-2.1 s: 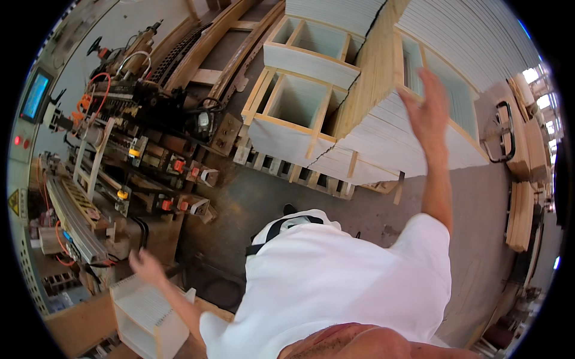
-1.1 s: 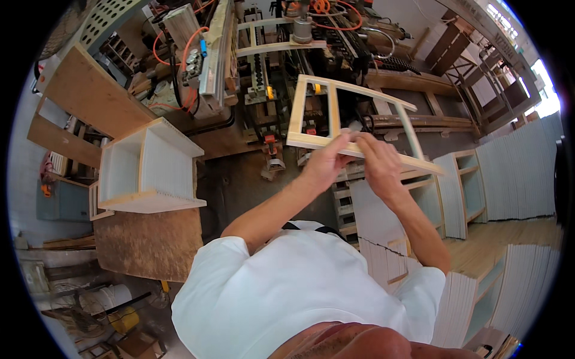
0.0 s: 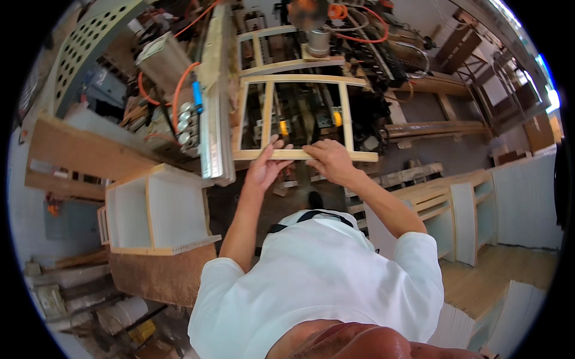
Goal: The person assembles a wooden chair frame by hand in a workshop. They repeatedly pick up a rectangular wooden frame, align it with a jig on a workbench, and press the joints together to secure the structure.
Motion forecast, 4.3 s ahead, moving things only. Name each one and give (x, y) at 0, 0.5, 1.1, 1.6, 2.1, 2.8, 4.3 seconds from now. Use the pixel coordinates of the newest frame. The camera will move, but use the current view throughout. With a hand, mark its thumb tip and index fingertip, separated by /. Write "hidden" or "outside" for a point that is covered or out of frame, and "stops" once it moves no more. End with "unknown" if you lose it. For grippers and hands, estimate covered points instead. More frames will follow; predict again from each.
rectangular wooden frame: (280, 48) (280, 48) (280, 48) (280, 48) (279, 70) (299, 167) (275, 237)
rectangular wooden frame: (298, 118) (296, 106) (284, 63) (270, 45) (273, 45) (273, 49) (275, 50)
left hand: (268, 146)/(277, 137) (275, 138)/(281, 128) (262, 89)/(268, 87) (262, 71)/(274, 78) (271, 86)/(284, 83) (297, 211)/(307, 205) (278, 235)/(280, 234)
right hand: (311, 164)/(307, 149) (316, 148)/(311, 135) (296, 92)/(292, 86) (286, 67)/(285, 64) (287, 68)/(281, 64) (284, 68)/(276, 64) (281, 65)/(275, 60)

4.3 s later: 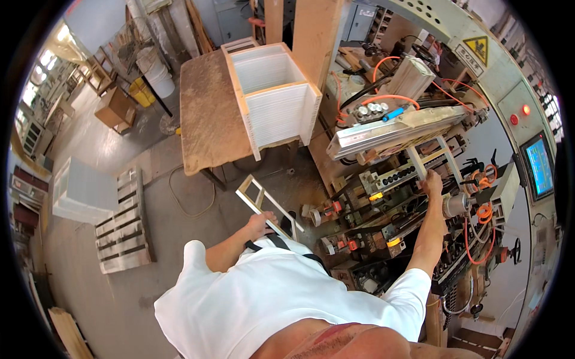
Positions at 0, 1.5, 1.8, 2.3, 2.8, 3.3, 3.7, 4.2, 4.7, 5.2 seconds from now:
rectangular wooden frame: (270, 211) (257, 76) (264, 77) stops
rectangular wooden frame: hidden hidden hidden hidden outside outside (349, 352) (391, 209) (411, 191) (442, 170)
left hand: (272, 213)/(273, 215) (258, 81)/(250, 79) (270, 96)/(267, 91) (286, 93)/(285, 75) (278, 310)/(284, 308) (279, 320)/(286, 319) (321, 339)/(327, 344) (363, 187)/(372, 195) (378, 172)/(385, 179) (397, 169)/(399, 177)
right hand: (426, 181)/(429, 174) (279, 297)/(282, 298) (286, 270)/(292, 270) (285, 303)/(296, 304) outside outside (318, 357)/(335, 355) (361, 237)/(374, 231) (383, 218)/(393, 211) (424, 191)/(425, 190)

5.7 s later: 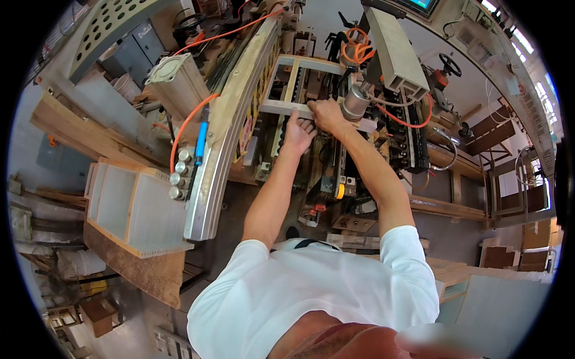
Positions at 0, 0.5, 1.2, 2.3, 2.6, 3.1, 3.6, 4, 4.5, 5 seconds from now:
rectangular wooden frame: (310, 89) (307, 125) (281, 227) (242, 240) (219, 249) (125, 234) (118, 206) (119, 204) stops
rectangular wooden frame: (312, 85) (311, 86) (311, 87) (310, 86) (311, 86) (322, 92) stops
left hand: (294, 109)/(307, 115) (294, 146)/(304, 147) (264, 263)/(276, 260) (252, 262)/(253, 257) (231, 290)/(228, 279) (110, 272)/(111, 256) (116, 224)/(112, 226) (138, 212)/(131, 210) (262, 270)/(260, 258) (333, 331)/(339, 322)
right hand: (316, 114)/(313, 110) (318, 114)/(314, 109) (310, 111)/(306, 106) (310, 112)/(307, 107) (307, 108)/(305, 102) (285, 143)/(290, 128) (320, 240)/(326, 232) (328, 273)/(333, 266) outside outside

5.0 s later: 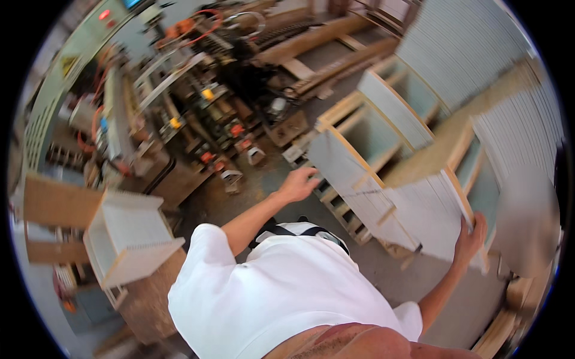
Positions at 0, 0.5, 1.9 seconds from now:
rectangular wooden frame: (474, 184) (300, 84) (156, 89)
left hand: (315, 181)/(314, 172) (302, 134)/(308, 126) (157, 122)/(164, 116)
right hand: (466, 220)/(478, 212) (351, 114)/(333, 96) (185, 102)/(180, 97)

